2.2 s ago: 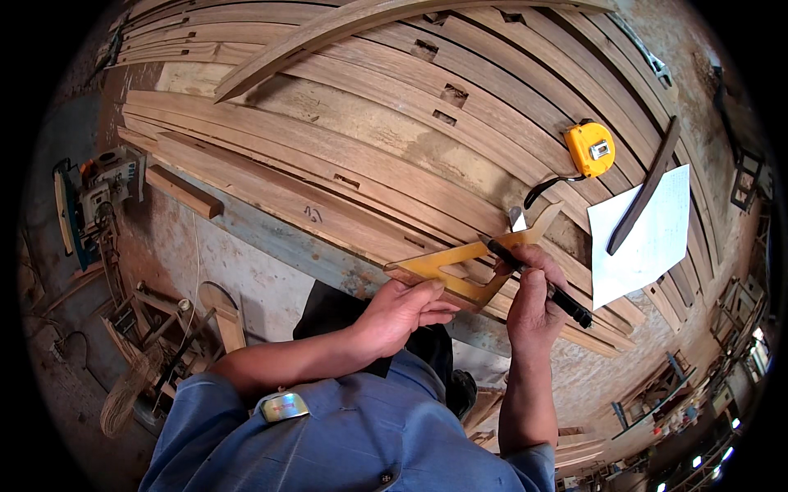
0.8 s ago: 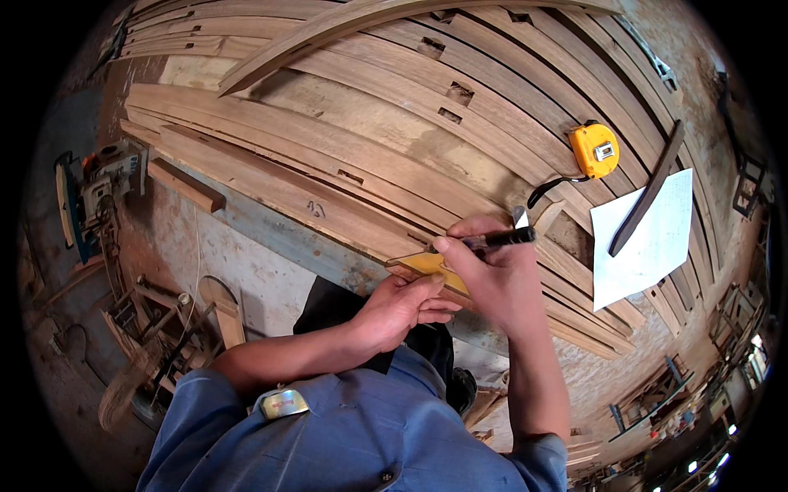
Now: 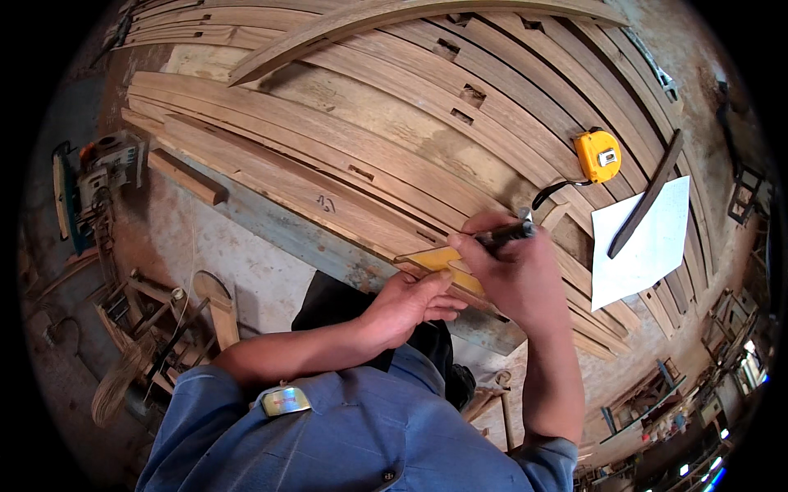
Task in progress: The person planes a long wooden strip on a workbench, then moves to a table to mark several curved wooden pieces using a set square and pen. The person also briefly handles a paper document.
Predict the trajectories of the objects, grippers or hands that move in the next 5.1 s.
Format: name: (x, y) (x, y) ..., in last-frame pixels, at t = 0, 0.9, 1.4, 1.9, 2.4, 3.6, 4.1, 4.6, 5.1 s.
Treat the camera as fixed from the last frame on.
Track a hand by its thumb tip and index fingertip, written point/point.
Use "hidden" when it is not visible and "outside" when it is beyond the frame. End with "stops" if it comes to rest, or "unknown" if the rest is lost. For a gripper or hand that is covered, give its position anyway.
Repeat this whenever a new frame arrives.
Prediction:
yellow set square: (437, 261) (306, 189) (338, 200) (335, 201) (335, 202) (295, 208) (300, 205) (165, 211) (254, 161)
black pen: (502, 234) (435, 238) (469, 290) (443, 247) (418, 205) (275, 157) (289, 149) (368, 226) (425, 247)
wooden piece with mitred ends: (342, 213) (325, 224) (334, 234) (210, 164) (210, 164) (210, 164) (210, 164) (300, 218) (363, 233)
left hand: (447, 274)/(457, 275) (267, 206)/(282, 206) (301, 212)/(319, 217) (298, 215)/(316, 218) (298, 217)/(315, 219) (300, 211)/(315, 218) (300, 212)/(318, 218) (179, 251)/(156, 231) (257, 221)/(267, 206)
right hand: (459, 242)/(473, 237) (429, 258)/(421, 228) (449, 298)/(455, 267) (419, 250)/(440, 213) (389, 200)/(404, 190) (243, 176)/(263, 181) (256, 173)/(277, 171) (360, 246)/(355, 218) (416, 267)/(409, 235)

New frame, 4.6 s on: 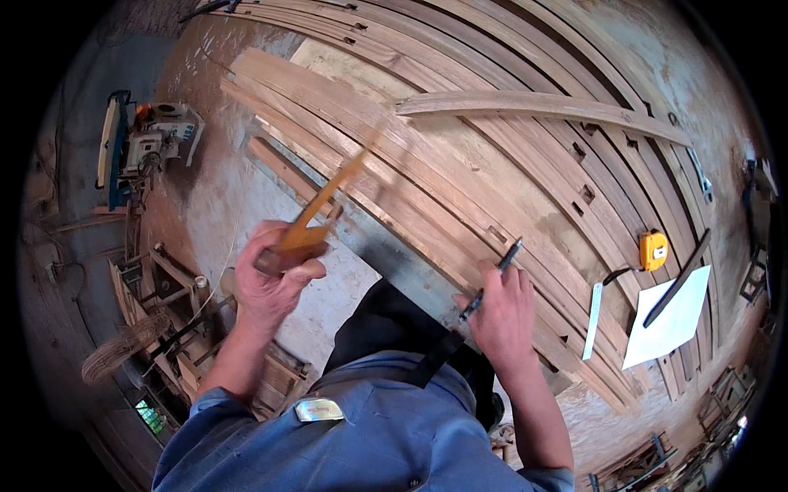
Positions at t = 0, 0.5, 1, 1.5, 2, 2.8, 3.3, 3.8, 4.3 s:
yellow set square: (318, 215) (395, 194) (411, 194) (412, 193) (411, 193) (413, 194) (377, 151) (438, 69) (330, 40)
black pen: (492, 278) (523, 301) (485, 305) (472, 291) (471, 287) (475, 295) (541, 322) (531, 315) (563, 318)
wooden piece with mitred ends: (456, 262) (496, 284) (522, 268) (522, 268) (522, 268) (522, 268) (510, 280) (521, 305) (549, 281)
wooden piece with mitred ends: (557, 106) (557, 106) (557, 106) (557, 106) (557, 106) (557, 106) (557, 106) (597, 114) (558, 109)
left hand: (323, 261)/(301, 232) (386, 250)/(403, 239) (401, 253)/(413, 242) (402, 255)/(415, 245) (403, 255)/(414, 244) (402, 255)/(415, 243) (382, 219)/(391, 206) (453, 114)/(461, 95) (331, 93)/(340, 77)
right hand: (480, 293)/(485, 269) (511, 317)/(515, 290) (465, 296)/(480, 285) (449, 275)/(464, 267) (446, 272)/(462, 261) (450, 279)/(463, 270) (517, 319)/(542, 301) (510, 326)/(528, 305) (553, 328)/(561, 314)

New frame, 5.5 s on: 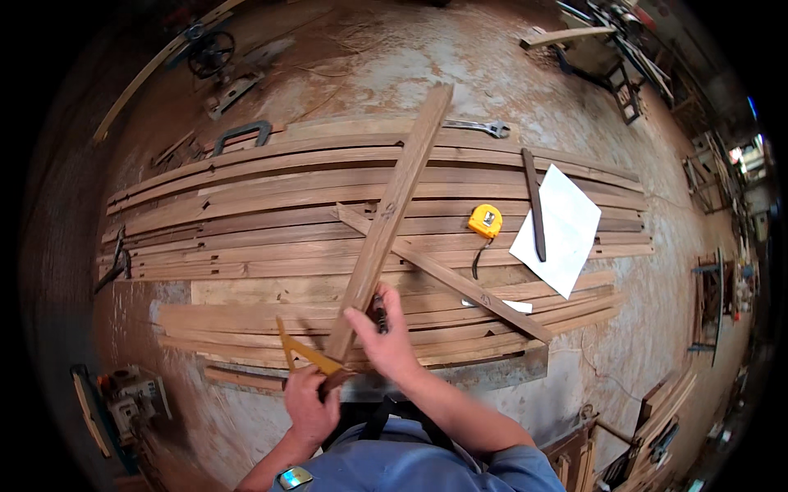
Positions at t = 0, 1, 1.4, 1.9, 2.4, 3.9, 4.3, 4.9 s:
yellow set square: (308, 357) (319, 318) (323, 335) (320, 342) (319, 344) (335, 353) (345, 358) (346, 343)
black pen: (379, 314) (424, 360) (426, 372) (429, 376) (427, 377) (349, 312) (335, 311) (431, 377)
wooden piece with mitred ends: (396, 203) (294, 295) (291, 314) (292, 328) (296, 332) (350, 365) (361, 365) (335, 343)
left hand: (333, 387)/(323, 378) (268, 314)/(276, 289) (272, 335)/(280, 310) (270, 343)/(279, 321) (270, 345)/(278, 324) (303, 337)/(313, 321) (310, 332)/(320, 316) (298, 335)/(311, 318)
right hand: (349, 309)/(364, 286) (408, 376)/(411, 343) (413, 389)/(413, 355) (416, 391)/(414, 360) (417, 392)/(413, 362) (300, 333)/(305, 317) (290, 337)/(298, 320) (416, 388)/(411, 363)

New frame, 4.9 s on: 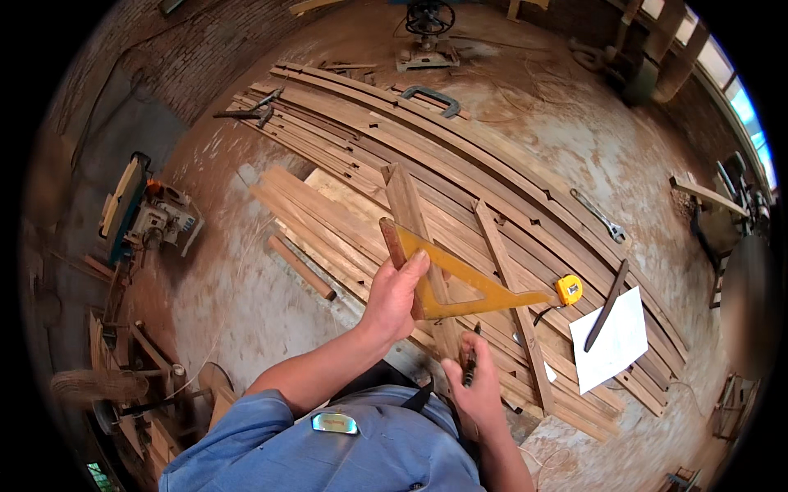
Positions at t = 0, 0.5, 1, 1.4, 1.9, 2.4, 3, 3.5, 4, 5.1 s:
yellow set square: (446, 283) (436, 238) (448, 249) (394, 210) (364, 179) (363, 179) (363, 180) (372, 181) (371, 178) (358, 172)
black pen: (470, 359) (477, 358) (462, 364) (451, 369) (448, 369) (447, 369) (446, 369) (446, 340) (414, 312) (459, 336)
wooden piece with mitred ends: (431, 280) (450, 310) (431, 315) (411, 307) (399, 303) (397, 301) (397, 303) (403, 308) (388, 285) (400, 304)
left hand: (419, 251)/(433, 249) (409, 295)/(432, 286) (418, 286)/(413, 236) (378, 247)/(409, 250) (349, 212)/(380, 217) (350, 214)/(375, 216) (350, 217)/(376, 221) (359, 219)/(385, 226) (360, 217)/(387, 225) (353, 204)/(374, 209)
right hand: (453, 360)/(464, 339) (456, 352)/(459, 342) (439, 361)/(452, 347) (427, 372)/(447, 349) (423, 375)/(442, 351) (420, 374)/(439, 349) (420, 374)/(440, 350) (420, 338)/(439, 305) (394, 298)/(399, 275) (432, 320)/(438, 304)

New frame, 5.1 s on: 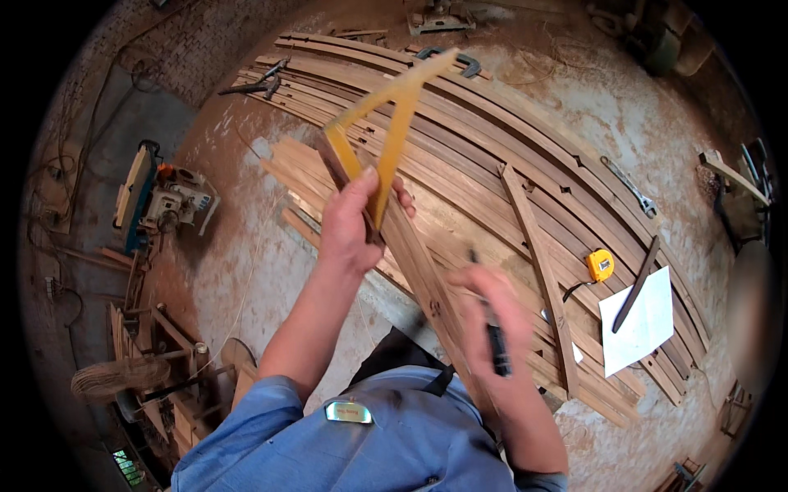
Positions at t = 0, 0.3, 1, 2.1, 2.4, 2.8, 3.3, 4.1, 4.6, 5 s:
yellow set square: (376, 133) (330, 112) (381, 150) (479, 213) (483, 216) (482, 212) stops
black pen: (490, 320) (526, 366) (511, 365) (487, 329) (487, 330) (487, 329) (484, 330) (482, 329) (483, 330) (488, 344)
wooden piece with mitred ends: (425, 280) (422, 252) (444, 236) (451, 187) (456, 188) (451, 182) (441, 175) (440, 174) (441, 176) (443, 170)
left hand: (371, 169)/(395, 174) (328, 137)/(348, 140) (371, 179)/(397, 177) (467, 247)/(482, 250) (473, 254)/(486, 248) stops
right hand: (460, 301)/(468, 284) (498, 370)/(520, 346) (490, 365)/(511, 349) (461, 330)/(489, 306) (461, 330)/(490, 307) (460, 331)/(490, 306) (456, 331)/(488, 306) (454, 330)/(484, 304) (457, 330)/(488, 305) (465, 330)/(493, 312)

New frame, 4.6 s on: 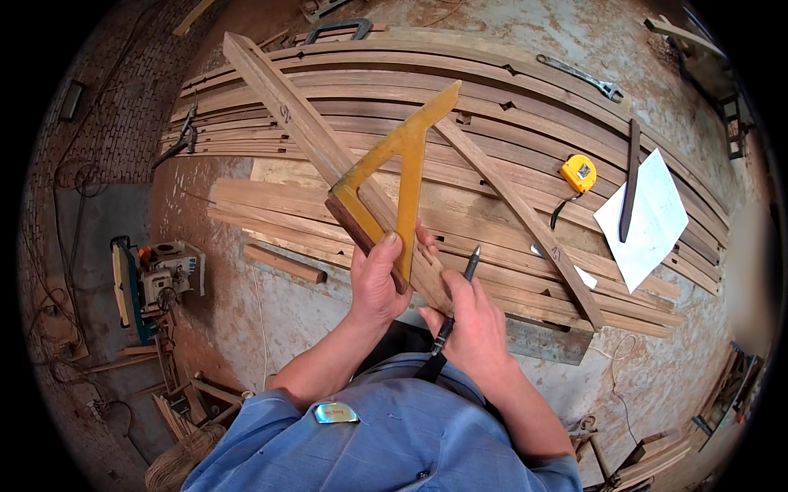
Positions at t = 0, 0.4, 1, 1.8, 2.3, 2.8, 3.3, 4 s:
yellow set square: (388, 180) (389, 175) (392, 179) (387, 170) (410, 219) (445, 271) (391, 304) (416, 359)
black pen: (456, 303) (454, 325) (449, 319) (484, 304) (500, 287) (496, 313) (528, 305) (459, 155)
wooden piece with mitred ends: (335, 162) (329, 157) (330, 157) (338, 158) (390, 155) (402, 131) (344, 138) (418, 183)
left hand: (394, 236)/(411, 219) (396, 232)/(414, 217) (402, 233)/(414, 221) (393, 223)/(412, 210) (369, 245)/(370, 226) (355, 250)/(346, 197) (360, 266)/(367, 223) (397, 324)/(409, 304)
right hand: (428, 312)/(450, 273) (425, 317)/(443, 289) (426, 307)/(438, 283) (450, 292)/(462, 270) (455, 290)/(452, 265) (444, 300)/(445, 273) (478, 290)/(478, 263) (412, 145)/(416, 143)

